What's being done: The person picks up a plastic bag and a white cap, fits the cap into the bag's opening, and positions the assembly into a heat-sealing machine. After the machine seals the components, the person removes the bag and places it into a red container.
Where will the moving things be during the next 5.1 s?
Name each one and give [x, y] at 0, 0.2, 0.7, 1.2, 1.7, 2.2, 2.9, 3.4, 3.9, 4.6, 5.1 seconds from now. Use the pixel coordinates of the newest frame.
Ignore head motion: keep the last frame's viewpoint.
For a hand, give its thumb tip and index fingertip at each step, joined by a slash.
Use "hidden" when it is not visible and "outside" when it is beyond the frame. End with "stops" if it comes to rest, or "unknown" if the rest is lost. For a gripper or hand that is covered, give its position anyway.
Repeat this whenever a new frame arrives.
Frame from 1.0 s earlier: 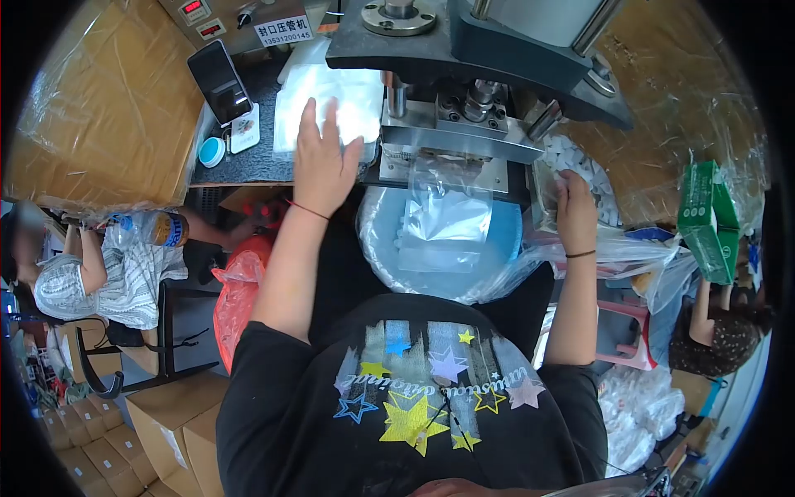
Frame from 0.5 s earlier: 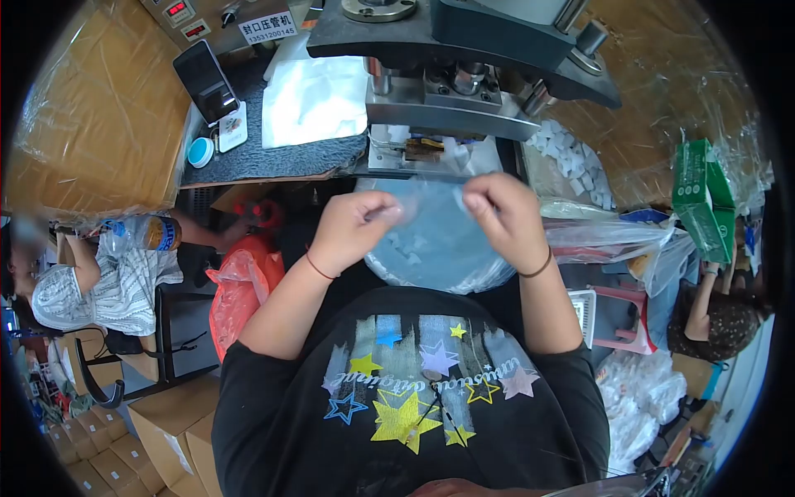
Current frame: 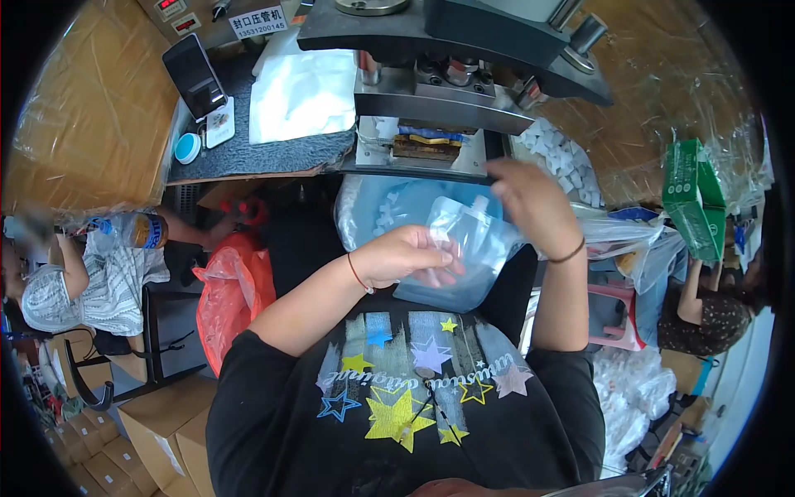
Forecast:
clear plastic bag: [462, 252] [437, 199] [426, 183] hidden hidden hidden hidden hidden hidden hidden hidden
clear plastic bag: [304, 96] [304, 96] [302, 102] [410, 180] [464, 244] [428, 203] hidden hidden hidden hidden hidden
clear plastic bag: hidden hidden hidden [303, 96] [303, 96] [303, 96] [422, 196] [450, 246] [425, 189] hidden hidden
clear plastic bag: hidden hidden hidden hidden hidden hidden [303, 95] [303, 95] [303, 95] [419, 200] [448, 242]
white spout cap: [479, 205] [441, 148] hidden hidden hidden hidden hidden hidden hidden hidden hidden
white spout cap: hidden hidden [556, 171] [496, 176] [487, 190] hidden hidden hidden hidden hidden hidden
white spout cap: hidden hidden hidden hidden hidden hidden hidden hidden hidden [458, 168] [464, 188]
left hand: [452, 254]/[459, 260] [428, 210]/[437, 205] [336, 160]/[327, 126] [378, 196]/[381, 197] [446, 254]/[452, 249] [390, 175]/[382, 159] [384, 206]/[385, 206] [434, 258]/[442, 255] [365, 146]/[351, 133] [398, 215]/[396, 215] [434, 249]/[440, 243]
right hand: [499, 183]/[498, 176] [557, 177]/[562, 159] [557, 170]/[561, 162] [504, 172]/[506, 169] [491, 188]/[484, 178] [539, 177]/[543, 163] [471, 186]/[474, 186] [503, 184]/[498, 170] [534, 168]/[536, 151] [459, 177]/[453, 165] [530, 160]/[530, 149]

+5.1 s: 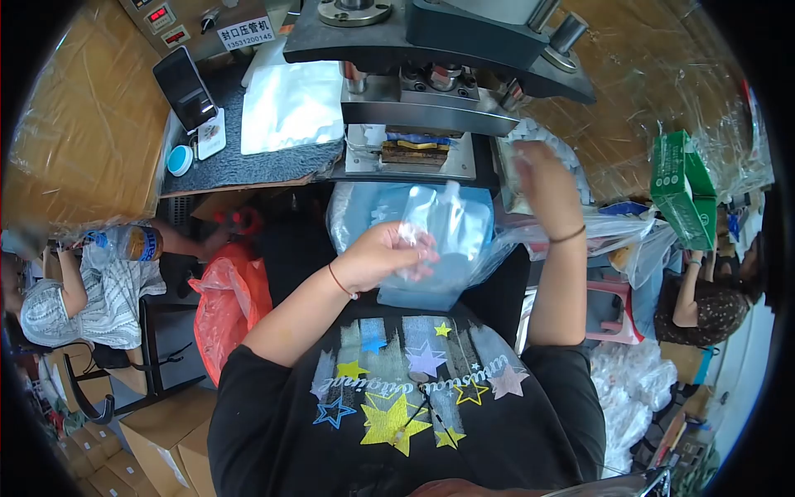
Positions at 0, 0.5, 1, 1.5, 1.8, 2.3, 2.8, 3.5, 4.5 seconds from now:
clear plastic bag: [437, 245] [401, 195] [401, 195] hidden hidden hidden hidden hidden hidden
clear plastic bag: [293, 108] [293, 108] [368, 196] [435, 252] [451, 259] [421, 190] [414, 211] hidden hidden
clear plastic bag: hidden hidden [294, 107] [294, 107] [294, 107] [294, 107] [294, 116] [441, 229] [415, 211]
white spout cap: hidden [521, 163] [498, 178] [462, 202] [470, 219] [422, 142] hidden hidden hidden
white spout cap: hidden hidden hidden hidden hidden hidden [545, 166] [461, 183] hidden
left hand: [425, 253]/[431, 247] [335, 136]/[319, 120] [346, 202]/[348, 208] [428, 252]/[435, 260] [437, 264]/[445, 269] [417, 207]/[425, 204] [319, 164]/[315, 136] [424, 233]/[430, 241] [356, 155]/[344, 139]
right hand: [517, 161]/[516, 149] [525, 167]/[526, 155] [462, 202]/[460, 192] [462, 198]/[461, 195] [469, 224]/[467, 213] [528, 165]/[526, 152] [539, 166]/[547, 157] [452, 189]/[459, 177] [518, 173]/[523, 159]

